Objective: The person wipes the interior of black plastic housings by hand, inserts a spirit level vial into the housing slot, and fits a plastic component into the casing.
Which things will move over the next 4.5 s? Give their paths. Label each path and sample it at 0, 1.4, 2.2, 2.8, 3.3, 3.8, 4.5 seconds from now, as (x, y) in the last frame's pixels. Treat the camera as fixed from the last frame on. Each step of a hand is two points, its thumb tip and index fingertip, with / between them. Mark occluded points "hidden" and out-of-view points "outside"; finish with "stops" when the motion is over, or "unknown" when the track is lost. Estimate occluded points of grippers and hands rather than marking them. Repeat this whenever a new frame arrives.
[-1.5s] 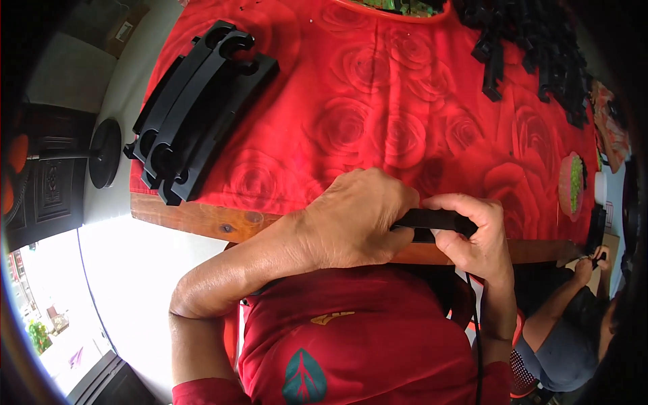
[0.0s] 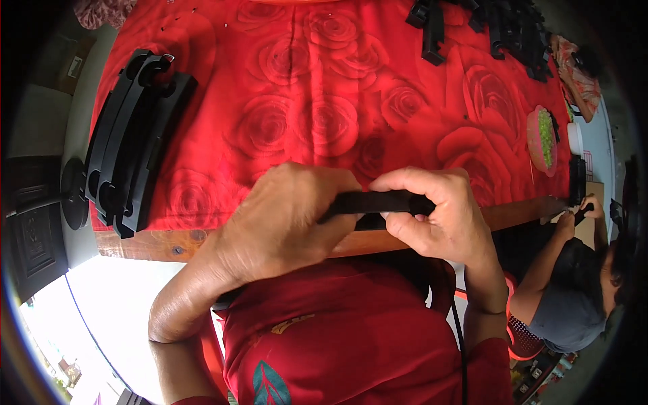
long black plastic housing: (362, 207) (352, 164) (348, 154) (334, 150) stops
small black plastic strip: hidden hidden hidden (332, 50) (324, 131) (330, 148) (345, 151)
left hand: (347, 220)/(349, 206) (323, 170)/(309, 149) (325, 175)/(312, 147) (307, 137)/(302, 111) (307, 135)/(301, 132) (313, 143)/(309, 141) (317, 172)/(317, 140)
right hand: (391, 216)/(376, 191) (386, 174)/(378, 147) outside (344, 47)/(327, 45) (333, 135)/(325, 111) (348, 163)/(338, 133) (356, 163)/(353, 130)

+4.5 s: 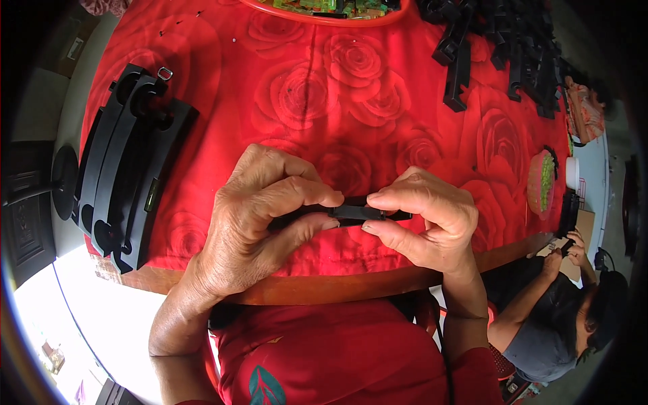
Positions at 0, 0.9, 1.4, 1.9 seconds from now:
small black plastic strip: (357, 213) (362, 217) (364, 225) (359, 226)
left hand: (326, 227)/(330, 198) (290, 242)/(304, 201) (284, 239)/(311, 203) (287, 239)/(312, 200)
right hand: (366, 224)/(370, 198) (377, 228)/(376, 207) (375, 239)/(374, 218) (371, 238)/(369, 218)

